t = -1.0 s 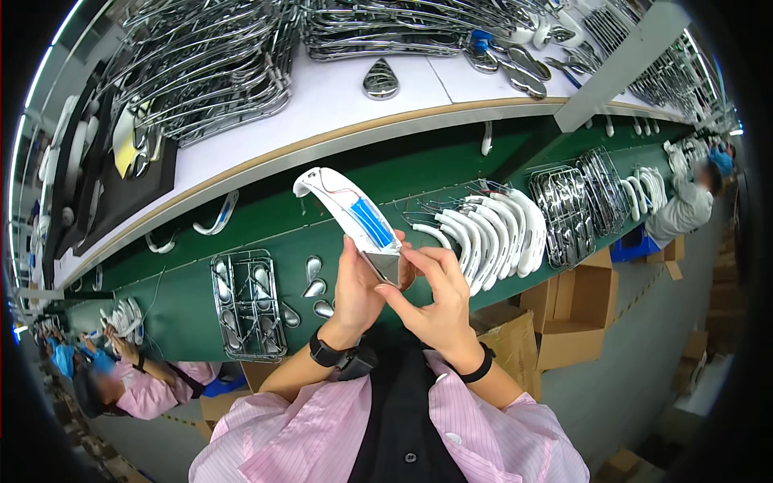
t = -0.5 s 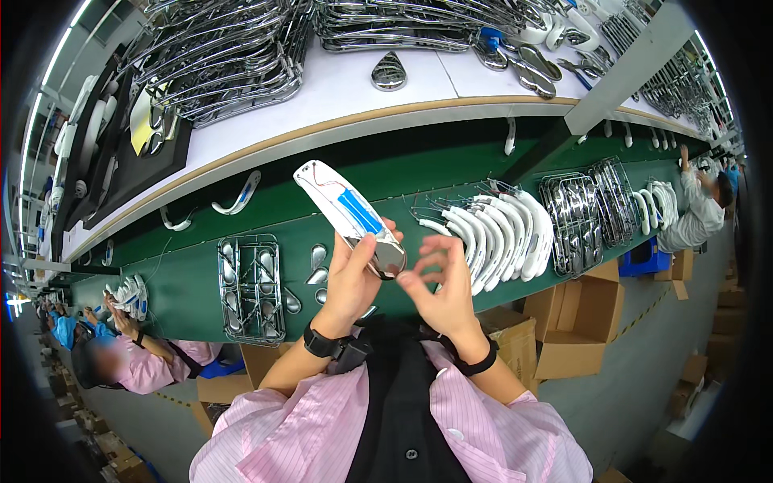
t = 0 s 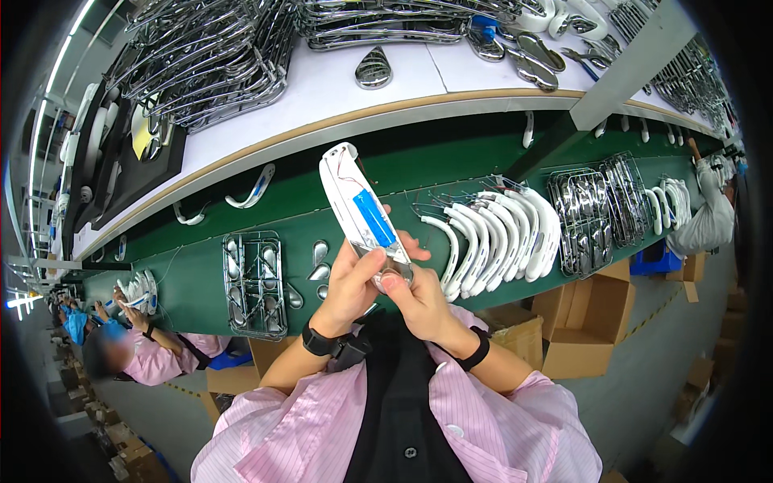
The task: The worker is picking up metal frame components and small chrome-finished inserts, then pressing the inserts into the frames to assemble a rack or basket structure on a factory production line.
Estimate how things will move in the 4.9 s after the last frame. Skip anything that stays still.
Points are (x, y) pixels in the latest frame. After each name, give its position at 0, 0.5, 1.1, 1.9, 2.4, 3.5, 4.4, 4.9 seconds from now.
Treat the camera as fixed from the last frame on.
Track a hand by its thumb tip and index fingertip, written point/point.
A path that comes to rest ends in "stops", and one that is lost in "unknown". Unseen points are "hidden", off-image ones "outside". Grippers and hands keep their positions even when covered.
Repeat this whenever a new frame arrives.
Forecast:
white curved housing with blue battery: (361, 208) (366, 210) (400, 204) hidden hidden (500, 125) stops
white curved housing with blue battery: (256, 192) (256, 192) (256, 192) hidden hidden (280, 229) (276, 251) (335, 219)
chrome teardrop insert: hidden hidden hidden (364, 310) hidden (311, 235) (346, 288) (361, 288)
left hand: (380, 246)/(382, 203) (390, 262)/(393, 213) (367, 232)/(415, 234) (303, 236)/(307, 238) (315, 183)/(327, 187) (313, 230)/(318, 213) (333, 265)/(329, 221) (330, 248)/(358, 218)
right hand: (383, 275)/(376, 270) (385, 291)/(384, 284) (405, 258)/(403, 251) (428, 157)/(434, 151) (349, 293)/(347, 285) (331, 259)/(341, 219) (349, 293)/(351, 304) (373, 276)/(385, 263)

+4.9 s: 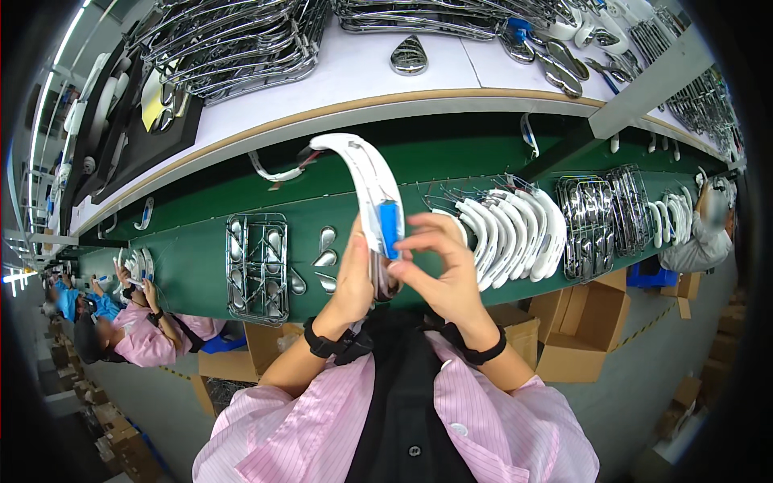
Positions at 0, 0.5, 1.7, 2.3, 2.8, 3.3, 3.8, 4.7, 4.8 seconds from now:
white curved housing with blue battery: (377, 199) (413, 169) hidden (468, 135) (468, 135) (468, 135) (468, 135) hidden hidden
white curved housing with blue battery: (273, 175) (273, 175) hidden (310, 186) (294, 195) (307, 214) (347, 212) hidden hidden
chrome teardrop insert: (385, 275) (416, 218) hidden hidden hidden hidden hidden hidden hidden
chrome teardrop insert: hidden hidden (404, 239) (318, 209) (314, 243) (330, 265) (344, 282) hidden hidden
left hand: (353, 233)/(380, 205) (395, 192)/(402, 181) (313, 173)/(310, 165) (285, 180)/(327, 176) (321, 227)/(324, 197) (322, 241)/(331, 212) (322, 231)/(369, 231) (327, 271)/(320, 251) (326, 270)/(319, 250)
right hand: (394, 265)/(406, 251) (408, 217)/(410, 197) (398, 250)/(401, 244) (325, 240)/(345, 201) (322, 267)/(338, 229) (330, 270)/(334, 284) (359, 271)/(374, 260) (452, 147)/(460, 143) (445, 151)/(453, 145)

